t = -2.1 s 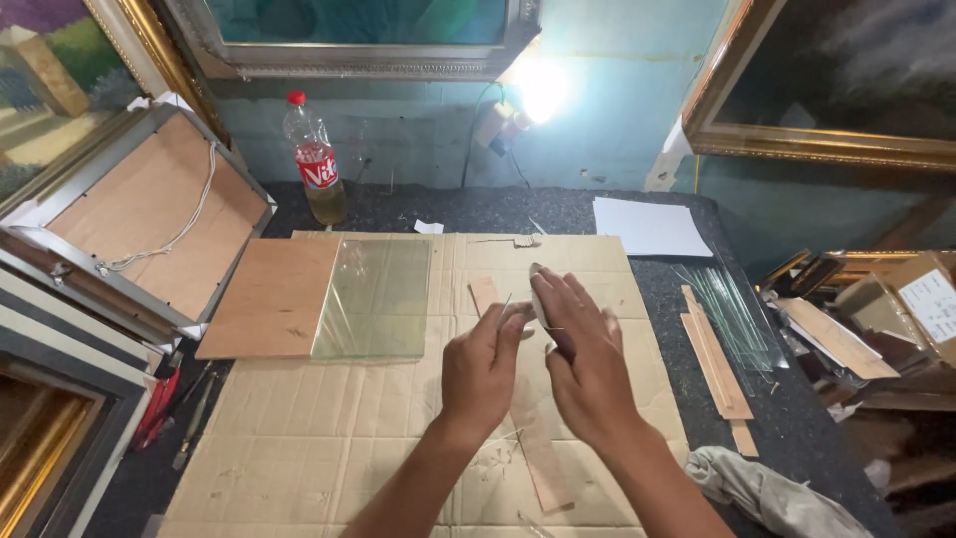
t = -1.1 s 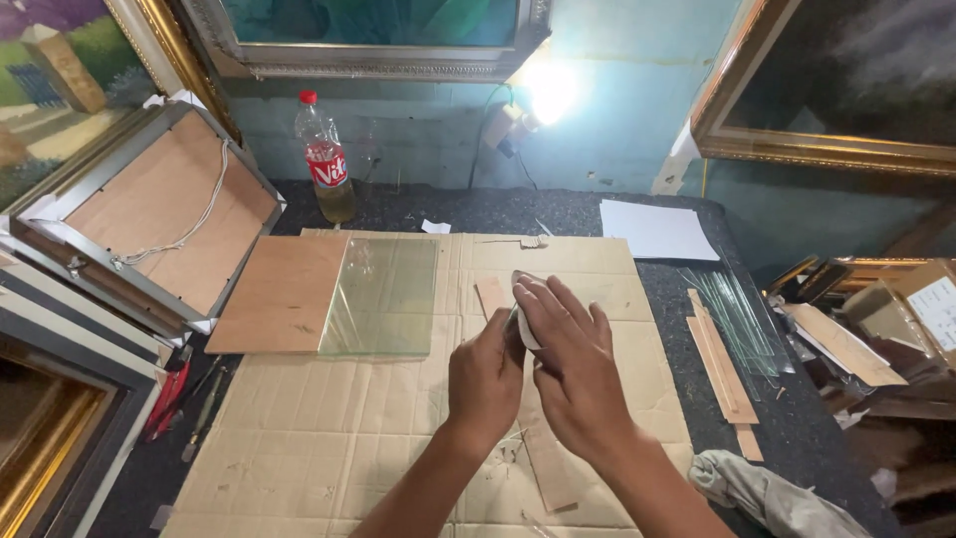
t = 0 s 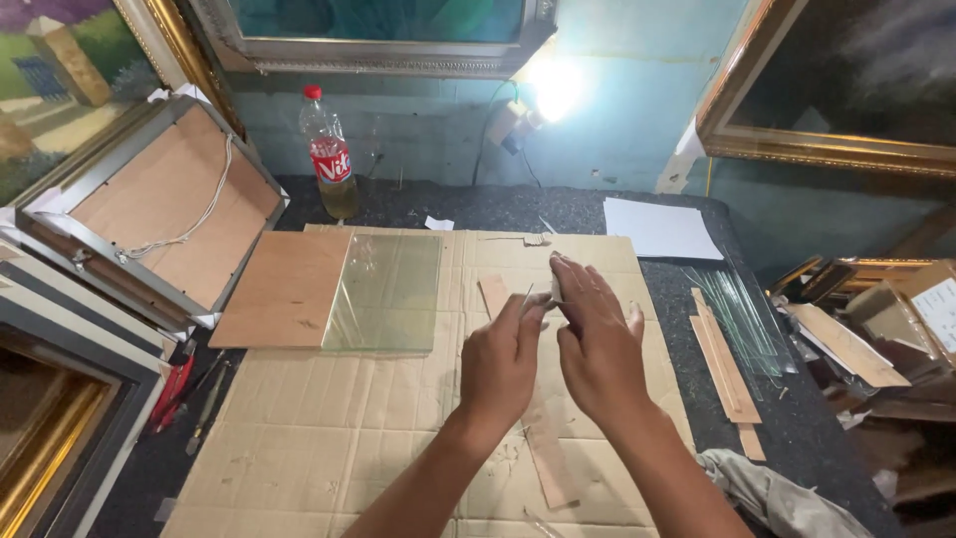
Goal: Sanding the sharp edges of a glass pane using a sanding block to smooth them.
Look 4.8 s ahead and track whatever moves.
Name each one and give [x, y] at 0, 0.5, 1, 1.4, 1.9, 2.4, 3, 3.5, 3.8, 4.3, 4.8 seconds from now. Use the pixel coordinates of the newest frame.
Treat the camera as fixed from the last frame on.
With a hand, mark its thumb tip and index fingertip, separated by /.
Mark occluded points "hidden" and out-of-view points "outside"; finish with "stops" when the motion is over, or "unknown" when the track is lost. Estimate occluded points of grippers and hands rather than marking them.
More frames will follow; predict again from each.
clear glass pane: [538, 363] [541, 365] [550, 376] [562, 376] [560, 373] [555, 371] [540, 366] [538, 362] [544, 364] stops
folded sandpaper piece: [557, 284] [545, 293] [548, 302] [575, 299] [599, 300] [580, 293] [579, 288] [576, 289] [578, 295] [555, 294] [545, 293]
left hand: [535, 308]/[548, 305] [540, 321]/[540, 331] [546, 336]/[551, 340] [565, 343]/[572, 344] [567, 324]/[576, 316] [552, 318]/[563, 314] [522, 319]/[535, 322] [523, 318]/[534, 314] [539, 315]/[549, 311] [541, 320]/[551, 318] [533, 323]/[543, 320]
right hand: [577, 331]/[552, 260] [565, 339]/[541, 267] [579, 343]/[537, 285] [598, 346]/[568, 271] [612, 346]/[593, 273] [592, 339]/[577, 270] [587, 321]/[582, 258] [584, 328]/[568, 271] [589, 325]/[564, 278] [575, 340]/[547, 277] [570, 338]/[539, 275]

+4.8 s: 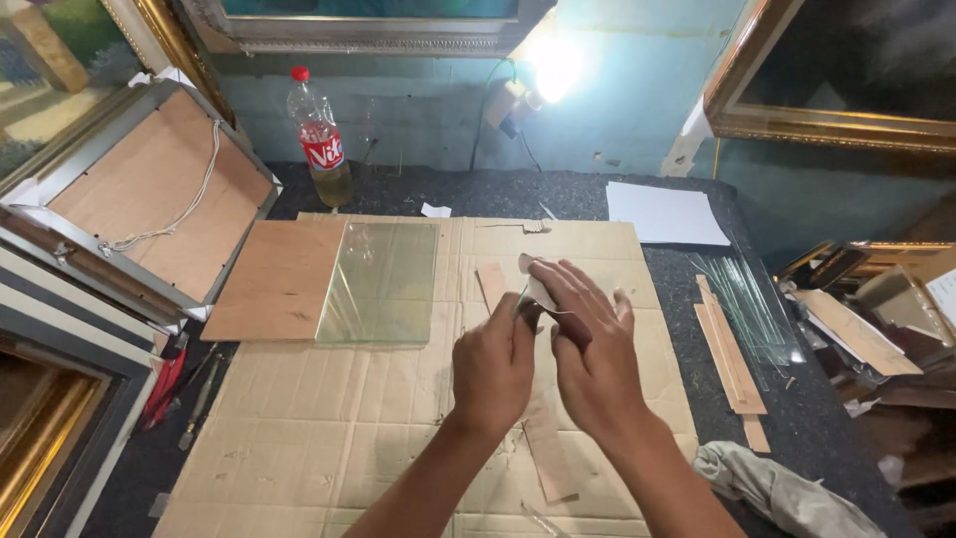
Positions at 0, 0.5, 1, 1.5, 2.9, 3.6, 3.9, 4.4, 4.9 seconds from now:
folded sandpaper piece: [536, 287] [556, 281] [557, 289] [572, 288] [572, 290] [579, 284] [594, 284] [573, 288] [535, 310]
left hand: [525, 318]/[535, 314] [535, 302]/[545, 301] [535, 305]/[545, 300] [523, 312]/[537, 309] [534, 306]/[546, 305] [526, 308]/[539, 306] [529, 313]/[542, 308] [540, 318]/[550, 312] [524, 333]/[524, 344]
right hand: [562, 334]/[530, 269] [577, 321]/[546, 259] [572, 328]/[544, 264] [588, 325]/[559, 264] [579, 333]/[578, 256] [583, 321]/[579, 257] [599, 320]/[589, 261] [583, 339]/[569, 265] [562, 367]/[522, 285]

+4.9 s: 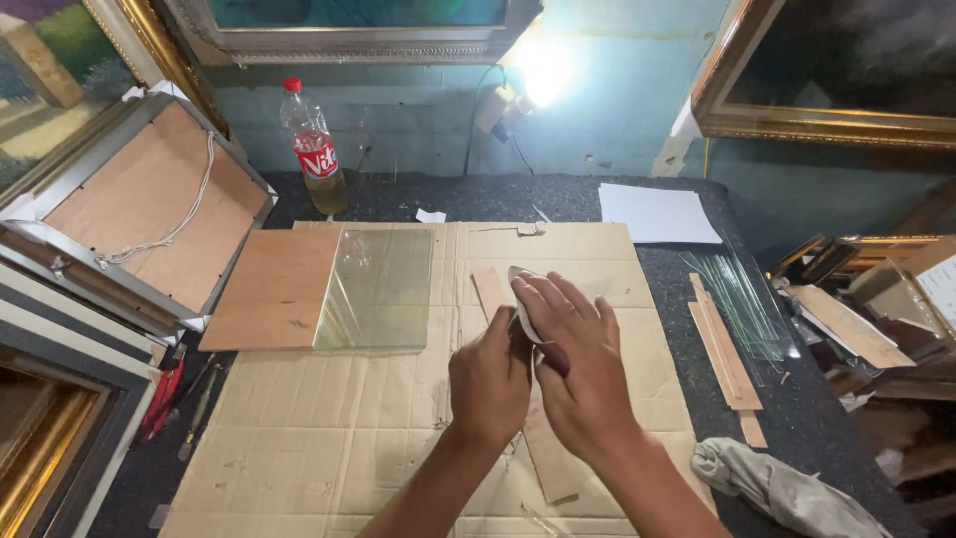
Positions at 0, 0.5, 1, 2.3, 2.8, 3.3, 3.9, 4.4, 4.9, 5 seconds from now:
folded sandpaper piece: [526, 308] [544, 297] [576, 281] [568, 281] [548, 283] [516, 305] [519, 308] [581, 285] [529, 298] [496, 313]
left hand: [517, 331]/[517, 342] [524, 321]/[533, 320] [523, 312]/[534, 313] [519, 309]/[528, 308] [523, 314]/[532, 308] [512, 328]/[511, 332] [514, 327]/[512, 337] [506, 325]/[516, 316] [503, 321]/[515, 319] [494, 331]/[492, 350]
right hand: [554, 363]/[513, 284] [565, 343]/[539, 269] [586, 327]/[576, 257] [579, 321]/[563, 256] [556, 317]/[543, 251] [528, 336]/[511, 278] [534, 339]/[511, 282] [595, 321]/[571, 262] [547, 335]/[521, 273] [526, 354]/[488, 284]

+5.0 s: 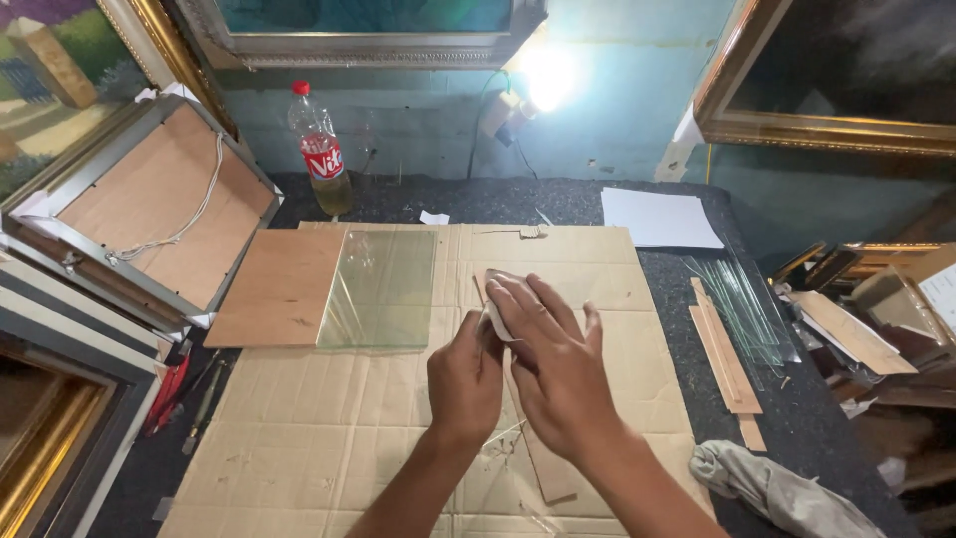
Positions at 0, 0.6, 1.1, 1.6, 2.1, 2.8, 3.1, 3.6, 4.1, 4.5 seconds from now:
folded sandpaper piece: [497, 311] [583, 277] [519, 301] [569, 283] [581, 285] [556, 289] [549, 280] [532, 299] [575, 285] [662, 356]
left hand: [496, 329]/[493, 348] [508, 336]/[524, 325] [506, 324]/[514, 322] [526, 310]/[535, 311] [541, 313]/[548, 309] [528, 309]/[534, 313] [529, 309]/[538, 306] [522, 335]/[530, 317] [522, 311]/[531, 313] [462, 342]/[462, 343]
right hand: [526, 352]/[490, 282] [596, 313]/[584, 257] [552, 346]/[513, 277] [577, 313]/[557, 261] [578, 329]/[577, 263] [573, 329]/[542, 266] [567, 324]/[542, 256] [550, 349]/[525, 267] [582, 331]/[577, 258] [659, 376]/[658, 385]

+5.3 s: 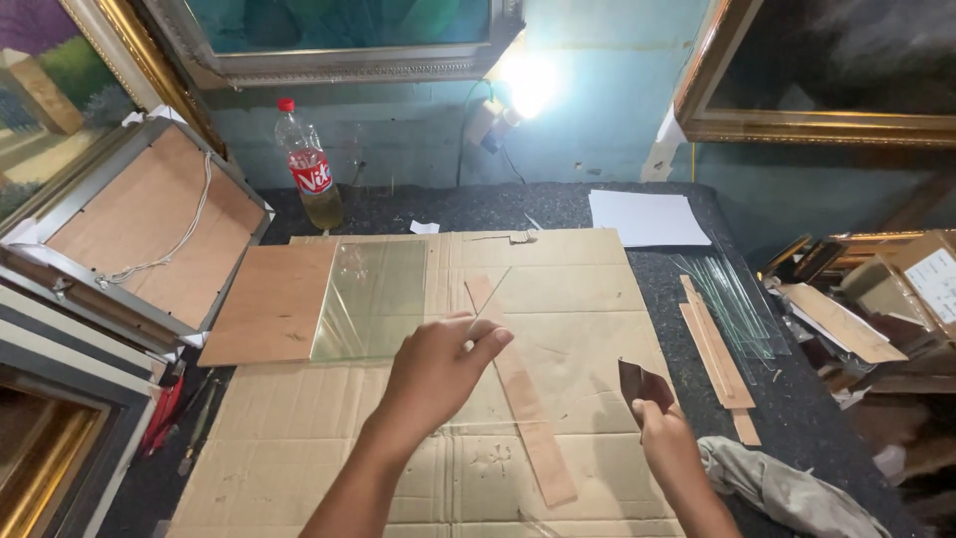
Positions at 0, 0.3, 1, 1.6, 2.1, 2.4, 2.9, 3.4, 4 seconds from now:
clear glass pane: [503, 362] [486, 378] [482, 384] [488, 384] [507, 376] [501, 375] [501, 373] [495, 373] [495, 369]
folded sandpaper piece: [644, 386] [618, 360] [597, 324] [663, 322] [496, 303] [564, 275] [563, 277] [545, 279] [505, 297]
left hand: [505, 331]/[499, 353] [471, 355]/[483, 327] [451, 355]/[467, 331] [447, 324]/[447, 309] [496, 334]/[497, 296] [499, 331]/[515, 296] [502, 326]/[514, 299] [491, 324]/[504, 299] [492, 319]/[498, 299]
right hand: [643, 401]/[642, 394] [605, 377]/[607, 331] [597, 342]/[592, 306] [646, 350]/[649, 299] [518, 338]/[497, 272] [573, 312]/[558, 252] [576, 322]/[563, 260] [557, 321]/[540, 258] [528, 339]/[498, 272]

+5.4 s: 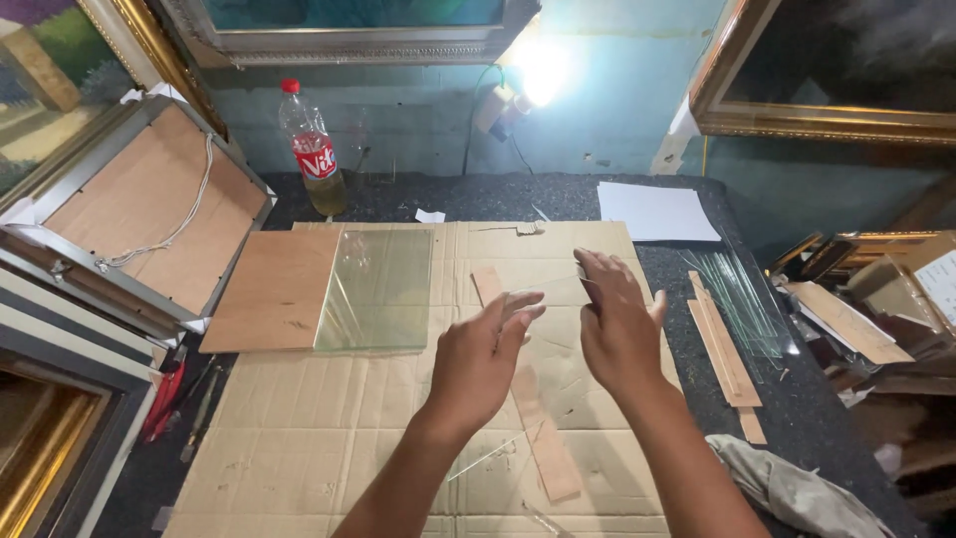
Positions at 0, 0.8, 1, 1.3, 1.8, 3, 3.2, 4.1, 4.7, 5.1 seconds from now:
folded sandpaper piece: [584, 278] [571, 276] [521, 305] [530, 298] [524, 309] [575, 283] [540, 306] [583, 279] [551, 286] [544, 285]
left hand: [524, 318]/[538, 297] [524, 314]/[537, 293] [515, 325]/[520, 297] [519, 323]/[526, 297] [515, 333]/[527, 324] [544, 312]/[540, 296] [526, 333]/[533, 329] [550, 308]/[557, 292] [533, 319]/[540, 298] [530, 320]/[535, 301]
right hand: [590, 314]/[578, 254] [583, 325]/[574, 252] [543, 353]/[512, 277] [554, 342]/[525, 267] [554, 348]/[521, 280] [581, 328]/[564, 261] [565, 352]/[530, 283] [597, 328]/[581, 257] [575, 333]/[545, 260] [568, 324]/[537, 265]

